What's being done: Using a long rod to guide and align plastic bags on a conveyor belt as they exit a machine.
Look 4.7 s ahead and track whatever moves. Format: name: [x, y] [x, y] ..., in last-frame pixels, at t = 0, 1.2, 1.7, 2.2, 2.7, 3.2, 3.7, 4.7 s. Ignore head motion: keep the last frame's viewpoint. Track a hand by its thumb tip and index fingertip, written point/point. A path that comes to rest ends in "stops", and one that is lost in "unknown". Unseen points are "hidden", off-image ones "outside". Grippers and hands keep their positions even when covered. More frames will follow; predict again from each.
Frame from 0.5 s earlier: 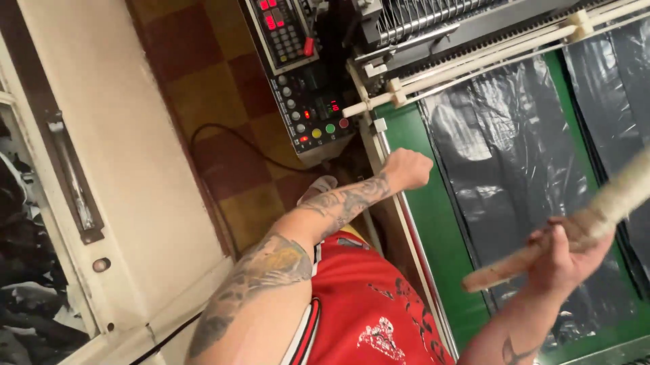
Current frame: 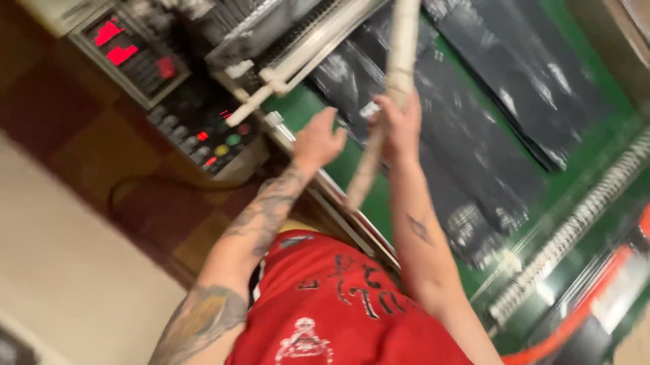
long tape-wrapped rod: [400, 73] [454, 66] [412, 81] [393, 97] [379, 85] [382, 88] [388, 79] [507, 180]
left hand: [340, 130]/[334, 112] [365, 136]/[368, 113] [336, 150]/[327, 136] [329, 152]/[321, 134] [322, 151]/[317, 132] [323, 152]/[316, 132] [331, 146]/[321, 126] [501, 195]/[493, 176]
right hand: [379, 98]/[394, 85] [394, 250]/[410, 257] [396, 249]/[410, 271] [395, 251]/[405, 265] [392, 252]/[402, 264] [393, 252]/[404, 264] [391, 252]/[404, 266] [392, 262]/[403, 260]

